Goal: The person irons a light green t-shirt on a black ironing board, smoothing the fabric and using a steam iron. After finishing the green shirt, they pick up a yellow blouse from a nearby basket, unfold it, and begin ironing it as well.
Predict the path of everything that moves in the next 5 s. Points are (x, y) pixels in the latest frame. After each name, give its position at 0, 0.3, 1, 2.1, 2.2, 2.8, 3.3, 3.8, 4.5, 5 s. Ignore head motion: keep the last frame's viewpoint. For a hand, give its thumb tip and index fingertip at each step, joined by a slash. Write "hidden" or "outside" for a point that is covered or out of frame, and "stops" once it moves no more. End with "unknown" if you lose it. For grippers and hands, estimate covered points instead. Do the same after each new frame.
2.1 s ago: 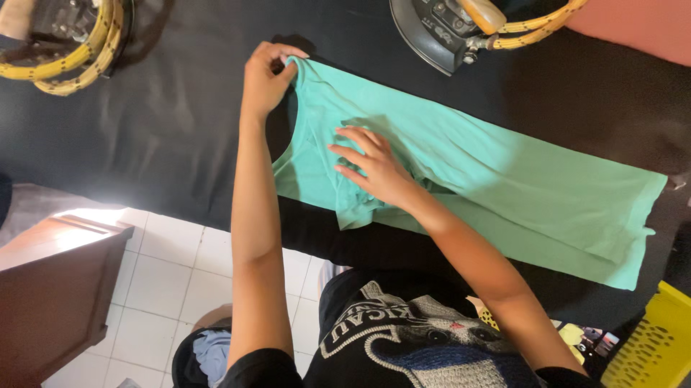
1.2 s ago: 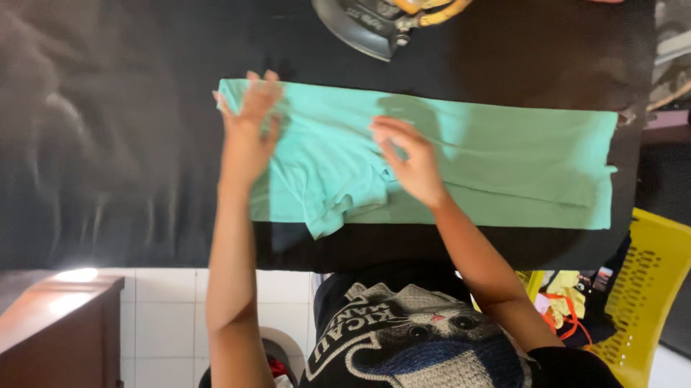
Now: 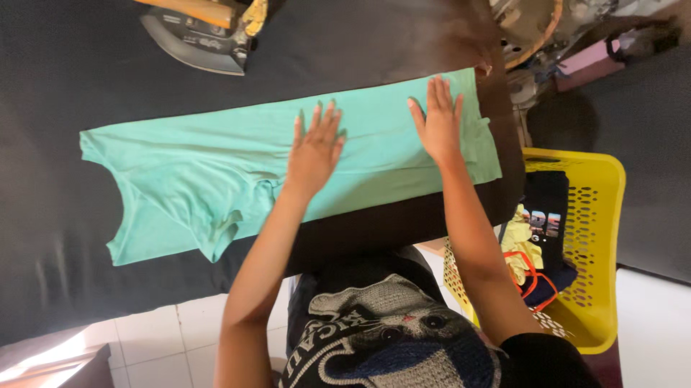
light green t-shirt: (281, 167) (281, 167) (281, 167) (281, 167) (281, 167) (281, 167) (281, 167) (253, 197) (266, 179) (261, 180)
left hand: (343, 141)/(336, 111) (368, 146)/(352, 110) (381, 162)/(360, 124) (456, 184)/(458, 150) (452, 191)/(458, 152) (410, 201)/(398, 166) (206, 264)/(175, 246) (124, 267)/(116, 254) (120, 199)/(102, 176) (80, 178)/(73, 157)
right hand: (408, 102)/(432, 76) (423, 122)/(444, 89) (473, 145)/(477, 124) (481, 134)/(479, 123) (489, 130)/(490, 116) (415, 184)/(414, 159) (256, 239)/(242, 224) (223, 245)/(214, 237) (228, 214)/(232, 183) (201, 203)/(197, 171)

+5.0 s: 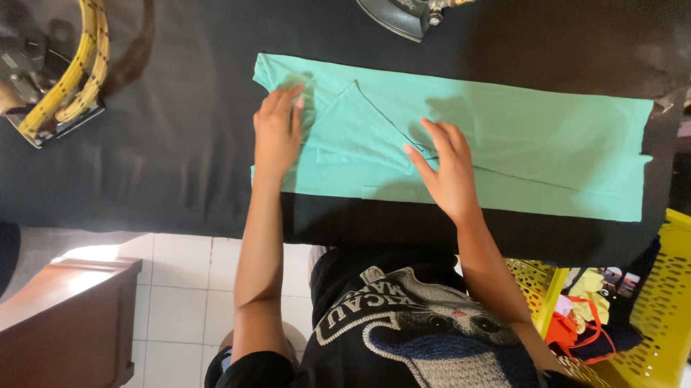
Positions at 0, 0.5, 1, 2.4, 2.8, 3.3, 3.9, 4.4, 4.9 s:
light green t-shirt: (475, 142) (436, 156) stops
steam iron with orange wooden handle: (402, 15) (402, 15) outside (515, 105) (593, 131) (579, 152) (519, 196) (512, 200) (481, 205)
left hand: (306, 104)/(304, 84) (308, 94)/(292, 65) (308, 79)/(295, 53) (398, 169)/(383, 146) (438, 181)/(429, 153) (405, 205)/(389, 181) (324, 229)/(303, 212) (318, 238)/(294, 224) (322, 243)/(300, 230)
right hand: (406, 152)/(422, 119) (354, 113)/(355, 78) outside (526, 97)/(518, 62) (610, 124)/(602, 88) (592, 149)/(586, 114) (539, 198)/(520, 163) (510, 197)/(512, 167) (489, 202)/(480, 175)

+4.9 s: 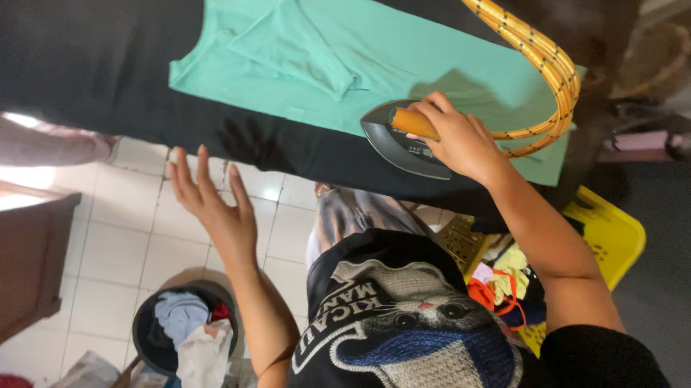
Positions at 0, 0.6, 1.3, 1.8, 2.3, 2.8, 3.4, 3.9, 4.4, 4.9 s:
light green t-shirt: (378, 70) (378, 70) (378, 70) (378, 70) (378, 70) (378, 70) (345, 114) (342, 118) (310, 124) (279, 118)
steam iron with orange wooden handle: (408, 140) (522, 112) (319, 5) outside outside outside stops
left hand: (232, 169)/(203, 149) (248, 144)/(212, 128) (212, 125)/(175, 101) (180, 83)/(145, 49) (236, 90)/(212, 58) (407, 134)/(407, 100) (472, 149)/(466, 112) (459, 167)/(457, 128) (198, 140)/(217, 120) (200, 145)/(188, 124)
right hand: (419, 142)/(413, 111) (521, 107)/(534, 80) outside outside unknown

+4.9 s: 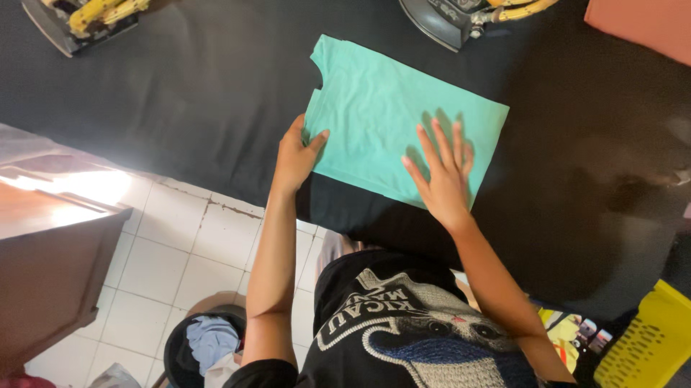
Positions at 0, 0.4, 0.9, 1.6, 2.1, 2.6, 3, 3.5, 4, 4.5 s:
light green t-shirt: (399, 121) (392, 122) (355, 118) (358, 118) (478, 152) outside (554, 93) (540, 116) (523, 117) (590, 72)
left hand: (326, 132)/(316, 114) (306, 135)/(283, 102) (457, 100)/(462, 91) (469, 99)/(466, 85) (531, 53)/(529, 43) unknown
right hand: (404, 162)/(420, 127) (403, 183)/(429, 143) (437, 189)/(455, 176) (444, 199)/(446, 205) (612, 168)/(619, 168) outside (591, 197)/(591, 183) (574, 225)/(579, 211) (545, 180)/(551, 176) outside/(688, 57)

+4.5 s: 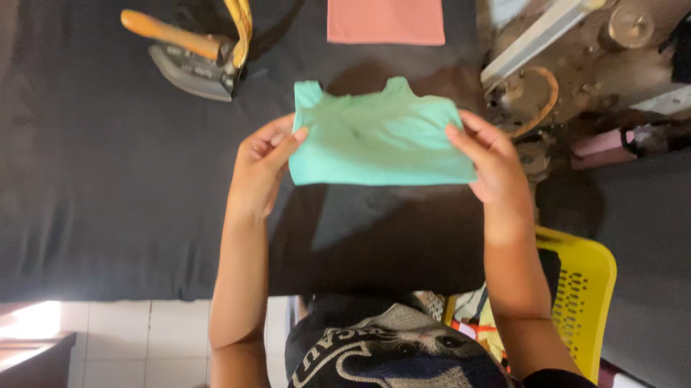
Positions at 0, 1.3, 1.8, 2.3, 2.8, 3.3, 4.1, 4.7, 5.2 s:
light green t-shirt: (380, 140) outside outside outside outside outside outside outside outside
folded pink shirt: (385, 20) (385, 20) (385, 20) (385, 20) (385, 20) outside outside outside outside
left hand: (300, 132)/(307, 117) outside outside outside outside outside outside outside outside
right hand: (454, 131)/(444, 112) outside outside outside outside outside outside outside outside

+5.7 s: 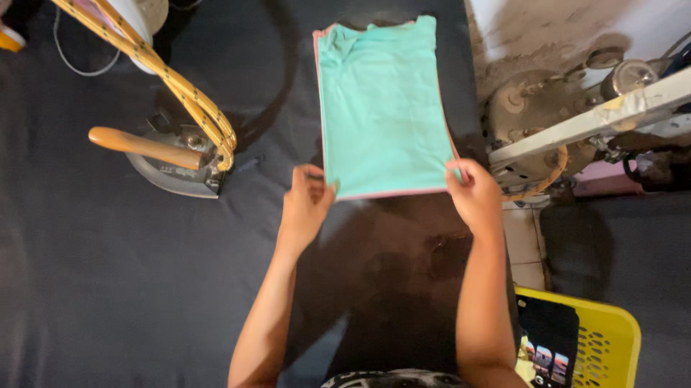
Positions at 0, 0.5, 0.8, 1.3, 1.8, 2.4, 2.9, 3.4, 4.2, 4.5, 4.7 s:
light green t-shirt: (384, 110) (383, 140) (383, 131) (375, 126) (372, 132) (408, 74) outside (380, 2) (377, 38) stops
folded pink shirt: (389, 194) (457, 169) (457, 169) (457, 169) (377, 215) (406, 117) (401, 49) (386, 75) (432, 40) stops
left hand: (334, 186)/(318, 173) (333, 100)/(319, 75) (323, 51)/(310, 57) (318, 93)/(300, 72) (340, 181)/(325, 174) (332, 62)/(333, 44) outside (336, 64)/(321, 48) (359, 100)/(338, 74) (387, 204)/(384, 176) (398, 282)/(397, 251)
right hand: (445, 174)/(449, 168) (371, 117)/(372, 102) (348, 77)/(343, 49) (402, 103)/(409, 78) (419, 157)/(426, 159) (476, 47)/(467, 37) outside (434, 42)/(441, 22) (399, 94)/(418, 68) (388, 196)/(402, 169) (402, 276)/(416, 248)

